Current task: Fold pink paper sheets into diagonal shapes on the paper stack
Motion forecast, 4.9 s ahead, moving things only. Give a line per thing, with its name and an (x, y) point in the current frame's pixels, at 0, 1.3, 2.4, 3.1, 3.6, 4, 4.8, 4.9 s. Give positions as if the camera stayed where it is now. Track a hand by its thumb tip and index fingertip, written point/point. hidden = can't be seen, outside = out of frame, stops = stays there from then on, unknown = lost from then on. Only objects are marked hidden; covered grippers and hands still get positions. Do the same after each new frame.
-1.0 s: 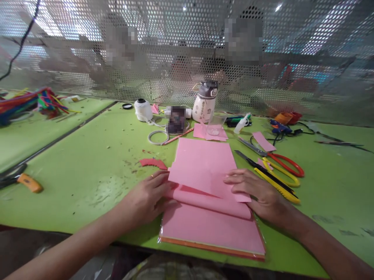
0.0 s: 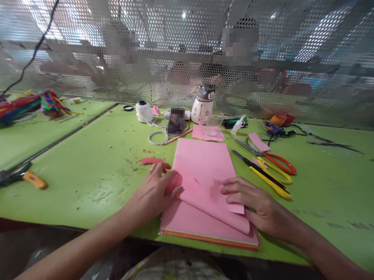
pink paper sheet: (210, 201) (208, 199) (201, 186) (224, 183) (210, 174) (211, 179) (217, 190) (219, 194)
left hand: (180, 185)/(177, 177) (218, 184)/(205, 186) (196, 176)/(197, 168) (195, 195)/(206, 175) (193, 187)/(202, 171) (194, 187)/(199, 180) (197, 194)/(200, 197) (197, 197)/(203, 196)
right hand: (239, 200)/(227, 205) (232, 229)/(213, 225) (204, 250)/(192, 237) (210, 197)/(206, 185) (199, 191)/(199, 169) (233, 193)/(226, 180) (250, 201)/(241, 184) (257, 206)/(247, 189)

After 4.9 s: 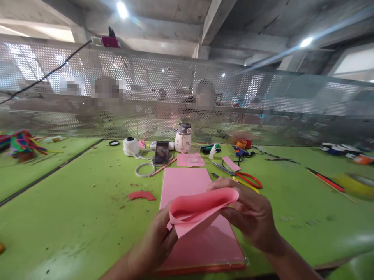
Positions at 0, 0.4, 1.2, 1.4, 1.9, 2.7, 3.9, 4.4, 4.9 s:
pink paper sheet: (200, 210) (201, 202) (199, 202) (199, 197) (200, 198) (210, 220) (202, 202) (198, 202) (223, 240)
left hand: (185, 220)/(190, 219) (189, 220)/(191, 215) (189, 207)/(189, 210) (190, 205)/(186, 195) (184, 205)/(186, 217) (182, 213)/(198, 210) (188, 199)/(188, 203) (182, 200)/(183, 209) (180, 219)/(189, 222)
right hand: (219, 210)/(211, 198) (218, 201)/(211, 195) (214, 184)/(210, 184) (213, 183)/(211, 186) (214, 188)/(214, 186) (209, 219)/(203, 207) (204, 190)/(204, 192) (201, 198)/(196, 196) unknown

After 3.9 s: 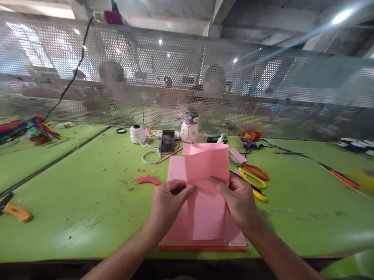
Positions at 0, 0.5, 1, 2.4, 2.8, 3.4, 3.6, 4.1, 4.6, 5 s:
pink paper sheet: (208, 189) (205, 189) (230, 224) (239, 250) (219, 201) (196, 193) (191, 197) (202, 206) (204, 194) (203, 204)
left hand: (194, 186)/(194, 189) (189, 186)/(190, 195) (188, 202)/(197, 206) (181, 224)/(195, 217) (187, 203)/(190, 209) (189, 180)/(180, 193) (187, 181)/(180, 197) (183, 192)/(182, 199) (194, 212)/(200, 210) (200, 232)/(204, 218)
right hand: (211, 178)/(211, 180) (208, 185)/(203, 183) unknown

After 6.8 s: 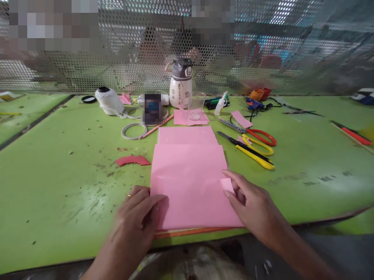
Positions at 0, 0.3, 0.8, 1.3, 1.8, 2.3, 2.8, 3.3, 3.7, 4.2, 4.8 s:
pink paper sheet: (193, 185) (193, 186) (194, 188) (193, 189) (193, 186) (193, 186) (193, 184) (192, 186) (193, 188) (190, 178) (189, 171)
left hand: (164, 201)/(169, 202) (163, 204)/(169, 205) (160, 203)/(166, 206) (170, 220)/(191, 209) (193, 239)/(194, 217) (188, 245)/(194, 218) (184, 245)/(191, 221) (185, 258)/(188, 224) (169, 248)/(180, 227) (183, 219)/(187, 210) (190, 234)/(187, 208)
right hand: (230, 189)/(222, 172) (229, 188)/(221, 173) (228, 188)/(221, 173) (227, 187)/(219, 174) (230, 185)/(222, 170) (196, 258)/(192, 219) (196, 253)/(192, 219) (235, 247)/(230, 222) (246, 239)/(236, 222) (213, 216)/(201, 203) (223, 215)/(201, 201)

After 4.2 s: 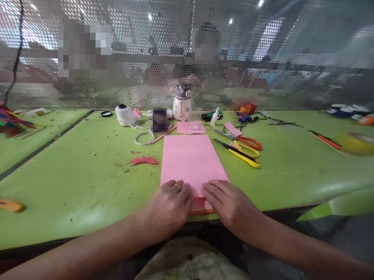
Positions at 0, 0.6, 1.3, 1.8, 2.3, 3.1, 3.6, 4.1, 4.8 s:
pink paper sheet: (192, 171) (191, 167) (192, 168) (195, 167) (194, 165) (195, 162) (211, 178) (203, 189) (198, 172)
left hand: (187, 201)/(189, 197) (193, 214)/(189, 194) (171, 214)/(173, 198) (170, 173)/(164, 158) (173, 158)/(161, 142) (171, 156)/(168, 153) (168, 180)/(180, 172) (174, 195)/(183, 193) (171, 173)/(161, 183)
right hand: (210, 198)/(200, 191) (219, 201)/(201, 191) (234, 179)/(227, 178) (213, 162)/(209, 150) (215, 165)/(213, 148) (220, 156)/(216, 154) (240, 166)/(233, 162) (231, 189)/(220, 184) (221, 168)/(236, 179)

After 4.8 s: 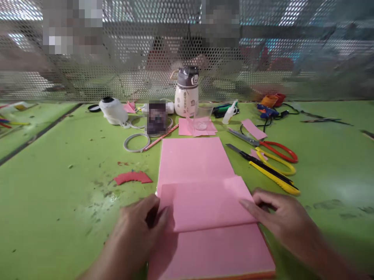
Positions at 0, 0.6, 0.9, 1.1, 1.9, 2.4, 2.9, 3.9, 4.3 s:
left hand: (166, 204)/(150, 224) (166, 200)/(154, 220) (165, 200)/(154, 221) (164, 200)/(154, 220) (160, 201)/(152, 213) (170, 218)/(186, 208) (206, 262)/(200, 214) outside/(215, 234) outside/(198, 232)
right hand: (240, 198)/(264, 218) (239, 194)/(253, 213) (239, 199)/(255, 218) (240, 201)/(251, 217) (240, 198)/(257, 216) (240, 197)/(254, 209) (242, 198)/(241, 187) (208, 273)/(210, 218) (222, 267)/(222, 221)

